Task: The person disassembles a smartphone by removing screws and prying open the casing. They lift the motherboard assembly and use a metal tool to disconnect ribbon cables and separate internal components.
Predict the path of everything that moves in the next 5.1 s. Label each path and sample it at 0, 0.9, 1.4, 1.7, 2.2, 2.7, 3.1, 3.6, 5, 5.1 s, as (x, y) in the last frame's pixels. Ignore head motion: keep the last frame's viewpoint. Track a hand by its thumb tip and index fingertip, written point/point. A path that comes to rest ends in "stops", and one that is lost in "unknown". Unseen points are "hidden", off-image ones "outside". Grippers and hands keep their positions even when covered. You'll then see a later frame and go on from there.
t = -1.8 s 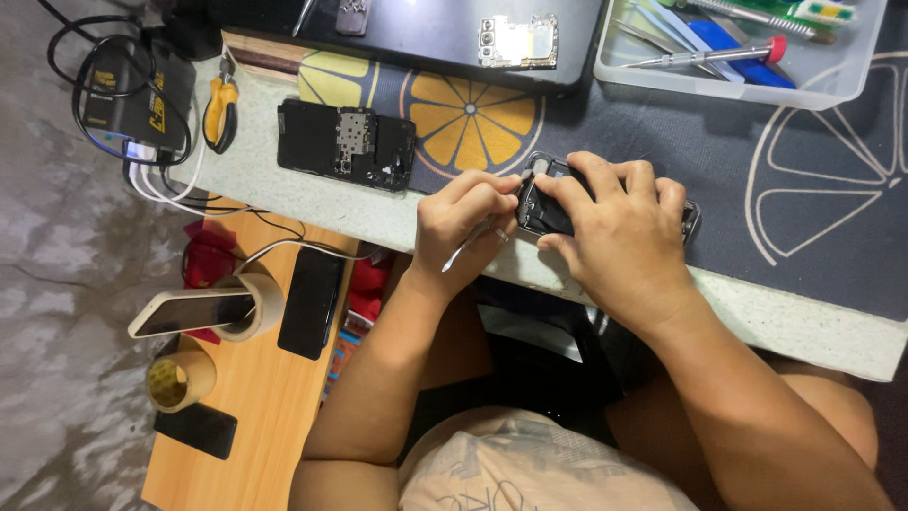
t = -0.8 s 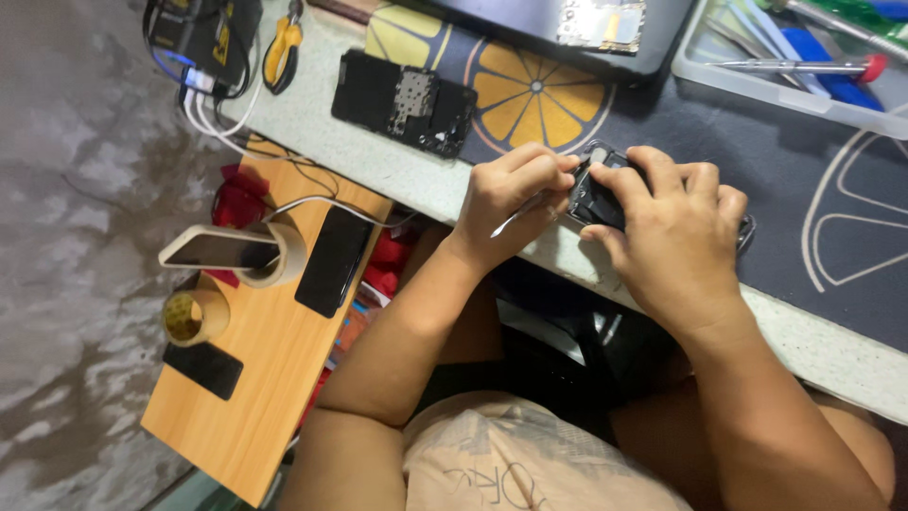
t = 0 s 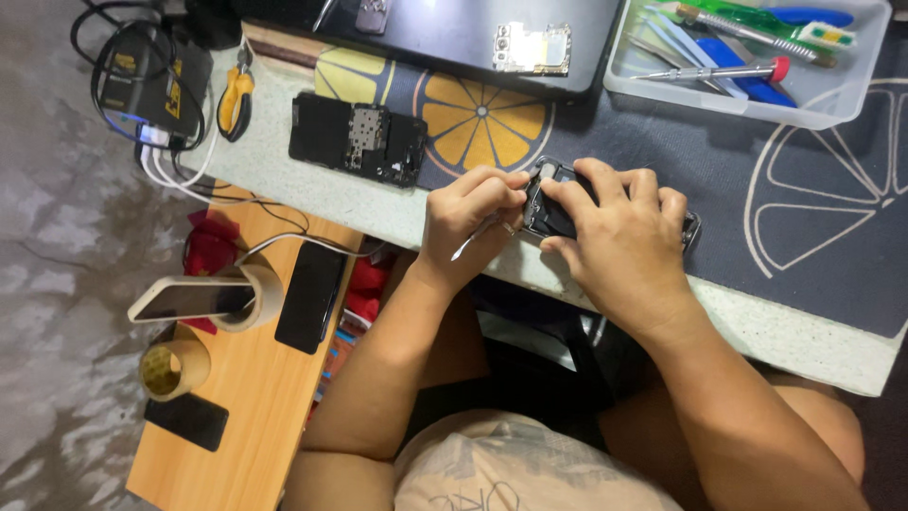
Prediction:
opened smartphone chassis: (585, 213) (587, 207) (588, 208) (589, 208) (623, 219) (623, 219) (623, 219) (600, 208) (590, 219) (588, 219)
thin metal pry tool: (487, 224) (487, 223) (493, 212) (470, 185) (496, 262) (435, 265) (431, 262) (456, 241) (524, 255) (522, 263)
left hand: (518, 205)/(517, 193) (523, 199)/(520, 191) (515, 200)/(520, 186) (511, 164)/(509, 159) (543, 240)/(536, 236) (481, 242)/(469, 239) (461, 244)/(460, 234) (487, 225)/(485, 204) (540, 231)/(539, 218) (542, 231)/(539, 219)
right hand: (548, 248)/(550, 186) (552, 246)/(552, 183) (550, 246)/(551, 183) (550, 245)/(550, 182) (552, 221)/(562, 169) (509, 214)/(522, 204) (523, 203)/(517, 191) (552, 231)/(592, 163) (549, 221)/(605, 180) (548, 224)/(605, 180)

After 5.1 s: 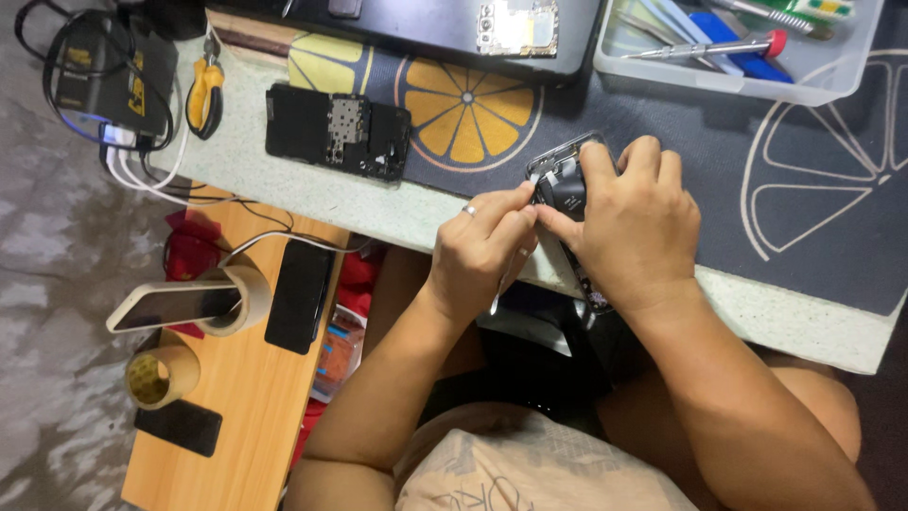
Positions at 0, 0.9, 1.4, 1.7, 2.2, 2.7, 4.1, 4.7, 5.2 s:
thin metal pry tool: (512, 257) (510, 255) (515, 248) (513, 249) (497, 247) (509, 249) (503, 246) (494, 241) (499, 230)

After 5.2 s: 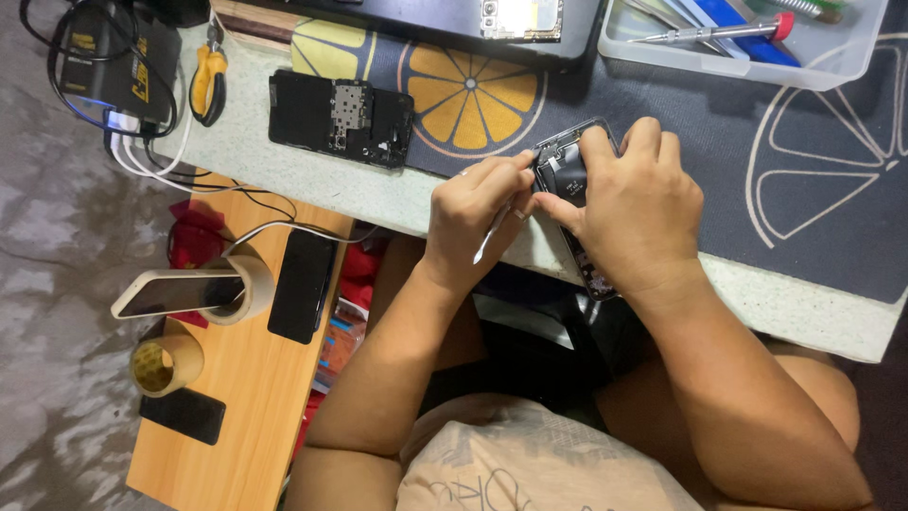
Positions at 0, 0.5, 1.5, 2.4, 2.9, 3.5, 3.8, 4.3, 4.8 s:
thin metal pry tool: (501, 216) (478, 225) (467, 207) (475, 218) (475, 215) (481, 217) (483, 219) (477, 236) (481, 225)
left hand: (529, 193)/(522, 180) (512, 198)/(505, 193) (510, 189)/(504, 177) (513, 194)/(504, 190) (512, 185)/(500, 185) (513, 186)/(502, 188) (514, 189)/(507, 185) (513, 209)/(508, 199) (516, 205)/(510, 194)
right hand: (539, 204)/(595, 155) (543, 209)/(578, 138) (546, 212)/(579, 142) (544, 210)/(579, 138) (543, 210)/(577, 137) (542, 209)/(580, 142) (543, 210)/(582, 143) (550, 213)/(575, 137) (553, 214)/(574, 139)

